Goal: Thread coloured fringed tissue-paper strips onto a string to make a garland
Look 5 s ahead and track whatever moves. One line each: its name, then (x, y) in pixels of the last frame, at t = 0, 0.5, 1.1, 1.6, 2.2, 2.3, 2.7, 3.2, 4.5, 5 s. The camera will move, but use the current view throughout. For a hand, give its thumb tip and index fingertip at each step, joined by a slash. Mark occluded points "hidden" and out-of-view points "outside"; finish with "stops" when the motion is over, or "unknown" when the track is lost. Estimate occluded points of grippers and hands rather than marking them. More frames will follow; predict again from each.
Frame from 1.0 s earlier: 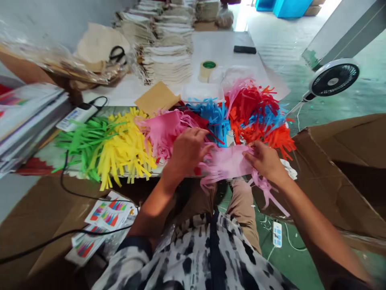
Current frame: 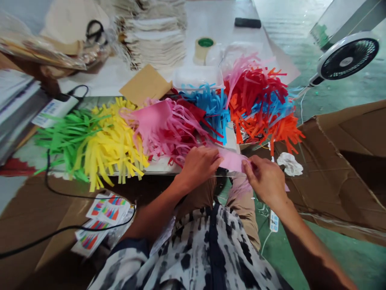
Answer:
left hand: (221, 158)/(215, 162) (220, 155)/(215, 150) (233, 184)/(241, 173) (219, 159)/(216, 152) (215, 153)/(212, 154) (214, 153)/(211, 152) (242, 194)/(246, 173) (234, 183)/(237, 167) (215, 157)/(208, 160) (216, 159)/(219, 154)
right hand: (242, 163)/(246, 166) (242, 161)/(247, 167) (258, 181)/(251, 164) (243, 178)/(239, 166) (243, 181)/(235, 168) (245, 181)/(238, 169) (247, 180)/(241, 170) (254, 177)/(251, 169) (238, 162)/(244, 166) (238, 162)/(240, 157)

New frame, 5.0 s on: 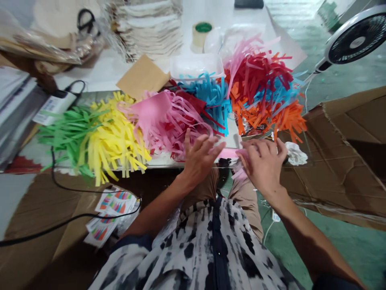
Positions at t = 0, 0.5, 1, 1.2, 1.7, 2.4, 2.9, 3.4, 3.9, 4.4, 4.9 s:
pink fringed tissue sheet: (229, 153) (236, 157) (235, 160) (228, 162) (226, 162) (226, 160) (222, 160) (221, 164) stops
left hand: (218, 151)/(221, 146) (214, 165)/(224, 163) (215, 169)/(220, 166) (216, 168)/(218, 167) (216, 165)/(214, 165) (216, 159)/(221, 159) (216, 171)/(219, 167) (214, 166)/(211, 167) (213, 164)/(210, 164) (209, 161)/(207, 162) (210, 169)/(218, 166)
right hand: (240, 154)/(242, 148) (264, 167)/(256, 162) (258, 170)/(255, 158) (238, 172)/(235, 162) (238, 163)/(238, 162) (233, 162)/(229, 159) (234, 170)/(229, 163) (231, 167)/(229, 166) (232, 163)/(232, 163) (235, 161)/(239, 161) (227, 173)/(222, 167)

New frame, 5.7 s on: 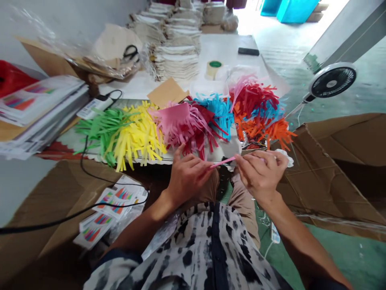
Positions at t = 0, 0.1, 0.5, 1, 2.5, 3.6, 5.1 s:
pink fringed tissue sheet: (223, 162) (221, 162) (227, 177) (222, 177) (196, 132) (216, 147) (229, 157)
left hand: (212, 168)/(212, 168) (205, 169)/(203, 172) (220, 171)/(223, 164) (230, 166)/(225, 167) (201, 126)/(204, 132) (224, 149)/(224, 152) (233, 161)/(230, 161)
right hand: (239, 160)/(237, 158) (249, 158)/(248, 154) (245, 165)/(242, 172) (228, 158)/(225, 161) (207, 94)/(208, 92) (229, 150)/(225, 146) (241, 159)/(241, 159)

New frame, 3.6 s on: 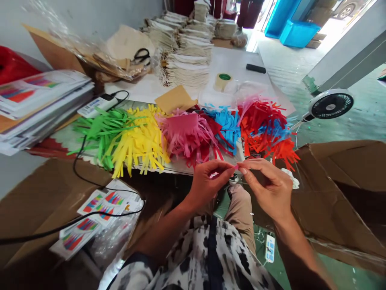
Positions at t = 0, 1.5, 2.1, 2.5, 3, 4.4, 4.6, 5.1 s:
pink fringed tissue sheet: (232, 169) (241, 179) (242, 181) (238, 182) (256, 105) (230, 103) stops
left hand: (237, 170)/(235, 171) (245, 182)/(240, 181) (246, 182)/(244, 188) (240, 178)/(239, 188) (221, 166)/(222, 169) (140, 144)/(140, 124) (127, 141)/(133, 125) (123, 145)/(126, 140)
right hand: (241, 170)/(239, 167) (253, 181)/(252, 181) (250, 181)/(250, 185) (244, 179)/(240, 175) (280, 90)/(273, 82) (157, 134)/(146, 128) (148, 139)/(145, 139) (146, 142)/(148, 144)

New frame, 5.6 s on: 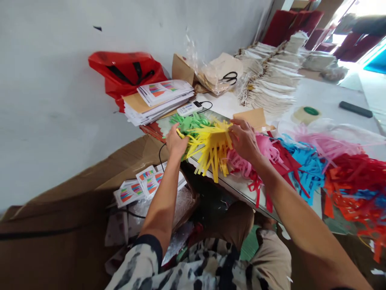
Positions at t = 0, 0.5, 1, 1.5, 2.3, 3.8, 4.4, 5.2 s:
yellow fringed tissue sheet: hidden (218, 132) (218, 136) (219, 139) (217, 138) (213, 139) (215, 139) (224, 143)
stack of yellow fringed tissue: (210, 143) (215, 149) (214, 152) (215, 152) (214, 151) (212, 152) (213, 154) (216, 151)
left hand: (185, 137)/(181, 123) (219, 141)/(218, 140) (222, 141)/(218, 143) (221, 145)/(219, 147) (219, 142)/(213, 149) (206, 139)/(205, 143) (207, 142)/(207, 143) (213, 156)/(216, 151)
right hand: (231, 132)/(227, 131) (228, 138)/(224, 137) (224, 146)/(222, 137) (224, 146)/(222, 147) (220, 147)/(218, 149) (220, 144)/(218, 145) (223, 142)/(220, 144) (230, 134)/(231, 135)

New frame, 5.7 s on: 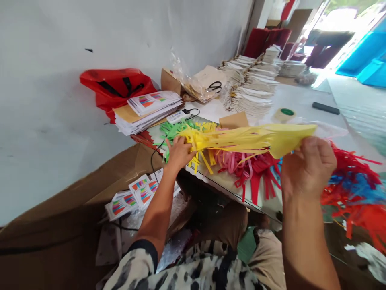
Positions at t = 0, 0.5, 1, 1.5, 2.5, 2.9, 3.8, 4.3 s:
yellow fringed tissue sheet: (277, 138) (346, 202) (365, 261) (339, 265) (305, 221) (298, 212) (293, 210) (303, 216)
left hand: (195, 151)/(194, 151) (293, 183)/(291, 174) (360, 267)/(348, 258) (371, 266)/(344, 250) (290, 223)/(297, 218) (281, 216)/(285, 216) (280, 202)/(273, 200) (294, 215)/(307, 215)
right hand: (301, 140)/(300, 140) (365, 210)/(366, 213) outside/(381, 242) (355, 262)/(335, 253) (312, 219)/(313, 204) (311, 231)/(301, 228) (307, 214)/(312, 225) (305, 211)/(312, 225)

